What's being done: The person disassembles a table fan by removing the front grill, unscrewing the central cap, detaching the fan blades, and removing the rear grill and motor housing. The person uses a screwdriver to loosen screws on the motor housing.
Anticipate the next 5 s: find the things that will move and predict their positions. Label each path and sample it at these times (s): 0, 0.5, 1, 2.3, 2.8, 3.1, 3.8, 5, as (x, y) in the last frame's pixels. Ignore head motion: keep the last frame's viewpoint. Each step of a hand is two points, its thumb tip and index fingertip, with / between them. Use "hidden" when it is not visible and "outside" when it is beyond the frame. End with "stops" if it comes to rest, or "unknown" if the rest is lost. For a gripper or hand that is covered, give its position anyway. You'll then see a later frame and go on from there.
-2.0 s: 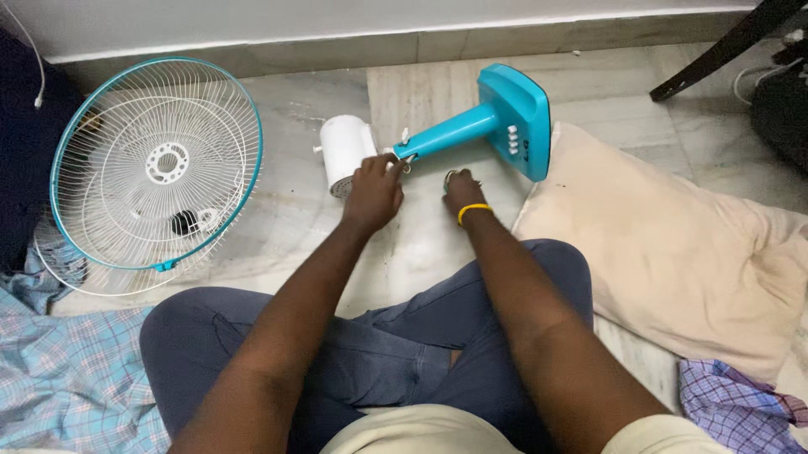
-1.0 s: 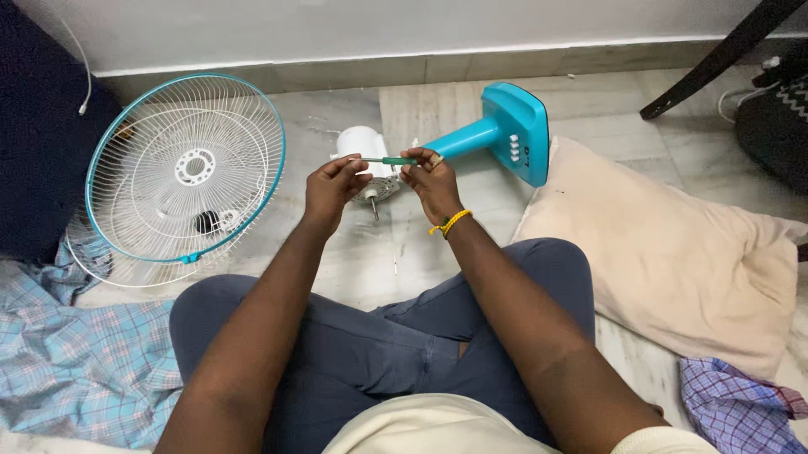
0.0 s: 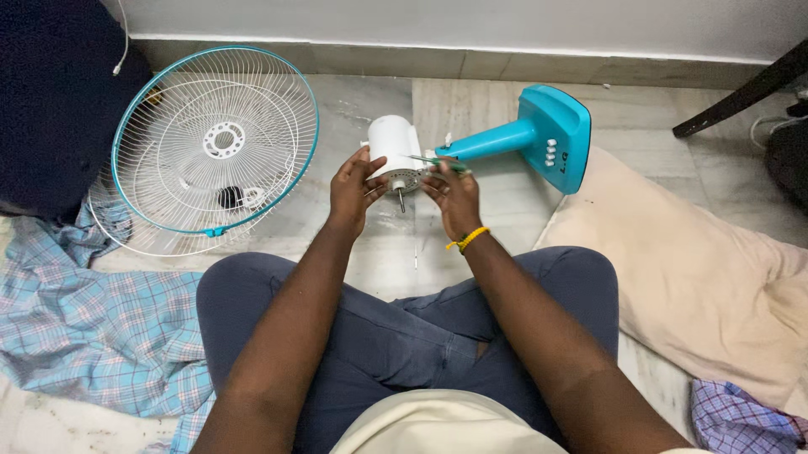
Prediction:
teal table fan body with white motor housing: (482, 144) (482, 144) (482, 144) (484, 134) (480, 145) (483, 146) (481, 148) (501, 199)
green-handled screwdriver: (439, 163) (453, 183) (418, 164) (435, 135) (440, 135) (440, 138) (433, 146) (458, 181)
left hand: (365, 156)/(369, 150) (360, 176)/(364, 171) (373, 189)/(357, 168) (377, 156)/(378, 175) (395, 184)/(387, 176) (398, 199)/(376, 174) (398, 194)/(389, 177) (388, 168)/(390, 178)
right hand: (446, 167)/(442, 162) (453, 186)/(455, 179) (424, 182)/(412, 169) (439, 174)/(427, 134) (442, 182)/(433, 139) (444, 186)/(432, 143) (444, 185)/(431, 154) (454, 202)/(447, 190)

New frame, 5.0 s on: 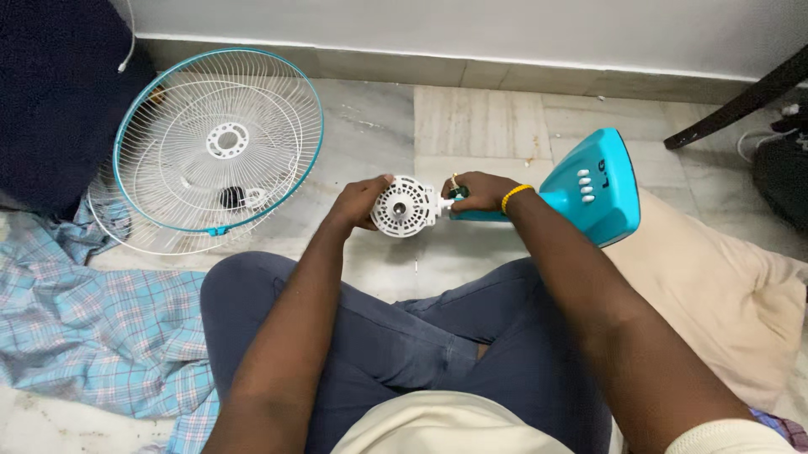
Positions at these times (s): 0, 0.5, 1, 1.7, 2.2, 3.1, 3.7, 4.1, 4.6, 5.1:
teal table fan body with white motor housing: (502, 208) (499, 210) (496, 208) (497, 203) (498, 207) (496, 202) stops
green-handled screwdriver: (458, 190) (459, 191) (458, 193) (461, 173) (452, 179) (449, 165) (446, 164) (444, 170) (441, 175) (443, 178)
left hand: (390, 177)/(390, 187) (392, 181)/(390, 201) (390, 180)/(391, 185) (392, 242)/(377, 164) (405, 223)/(384, 166) (387, 182)/(373, 152) (392, 202)/(378, 149) (393, 216)/(378, 159) (395, 224)/(372, 158) (397, 226)/(377, 160)
right hand: (454, 211)/(447, 200) (456, 213)/(447, 198) (453, 212)/(446, 195) (453, 218)/(459, 186) (450, 225)/(449, 187) (442, 216)/(453, 184) (442, 215)/(448, 180) (441, 217)/(441, 183) stops

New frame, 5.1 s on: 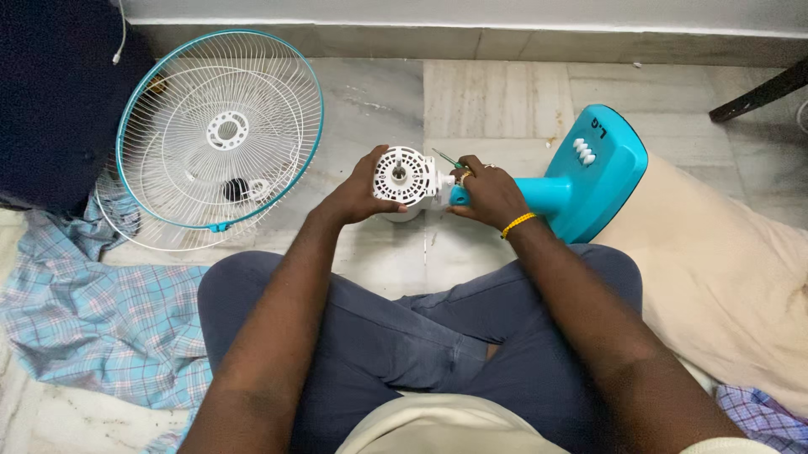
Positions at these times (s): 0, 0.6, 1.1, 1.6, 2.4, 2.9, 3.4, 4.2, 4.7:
green-handled screwdriver: (456, 164) (459, 160) (466, 143) (450, 139) (432, 152) (434, 157) (425, 166) (423, 173) (422, 173)
left hand: (406, 215)/(385, 145) (407, 215)/(384, 145) (405, 217)/(384, 148) (405, 223)/(395, 155) (407, 231)/(401, 153) (412, 241)/(398, 166) (415, 243)/(399, 167) (404, 247)/(398, 166) (403, 247)/(398, 167)
right hand: (452, 211)/(455, 176) (447, 202)/(450, 165) (457, 150)/(457, 137) (447, 145)/(449, 135) (432, 160)/(435, 137) (434, 164)/(435, 134) (426, 175)/(424, 148) (427, 183)/(424, 161) (425, 184)/(421, 163)

